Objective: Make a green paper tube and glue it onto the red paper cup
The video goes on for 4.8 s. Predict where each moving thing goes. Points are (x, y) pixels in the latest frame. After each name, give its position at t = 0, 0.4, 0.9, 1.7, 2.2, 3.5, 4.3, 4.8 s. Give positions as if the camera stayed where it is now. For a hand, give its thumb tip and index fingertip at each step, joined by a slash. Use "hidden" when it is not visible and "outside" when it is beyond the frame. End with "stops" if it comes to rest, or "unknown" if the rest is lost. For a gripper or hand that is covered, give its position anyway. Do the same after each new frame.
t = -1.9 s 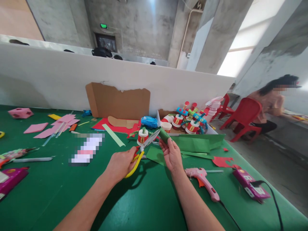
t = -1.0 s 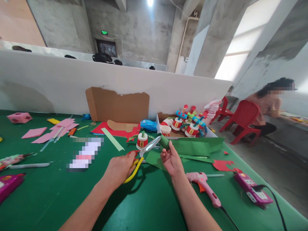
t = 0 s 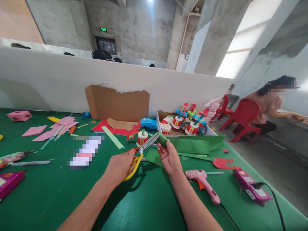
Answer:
scissors with red and yellow handles: (141, 152) (141, 152) (141, 152) (141, 151) (101, 148) (99, 163) stops
green paper tube: (163, 140) (162, 140) (163, 140) (164, 141) (159, 139) (148, 145) (142, 147) (147, 151)
left hand: (134, 159)/(134, 156) (134, 159)/(134, 156) (135, 158)/(134, 155) (134, 159)/(134, 155) (95, 159)/(91, 157) (122, 158)/(126, 157) (138, 149)/(137, 146) (144, 152)/(142, 150)
right hand: (165, 139)/(166, 141) (165, 139)/(165, 141) (166, 139)/(166, 141) (166, 138)/(166, 140) (159, 142)/(164, 143) (153, 146)/(153, 148) (154, 147)/(154, 142) (146, 151)/(148, 145)

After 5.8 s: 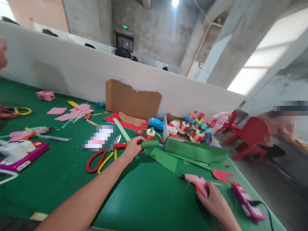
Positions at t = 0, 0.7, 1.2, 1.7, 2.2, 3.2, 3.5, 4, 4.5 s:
green paper tube: (150, 144) (147, 139) stops
pink hot glue gun: (198, 184) (183, 138) (167, 126) stops
right hand: (199, 191)/(204, 192) (180, 146)/(183, 145) (163, 127)/(166, 133) (164, 128)/(166, 135) (164, 129)/(166, 135) (164, 129)/(166, 134) (163, 130)/(165, 134) stops

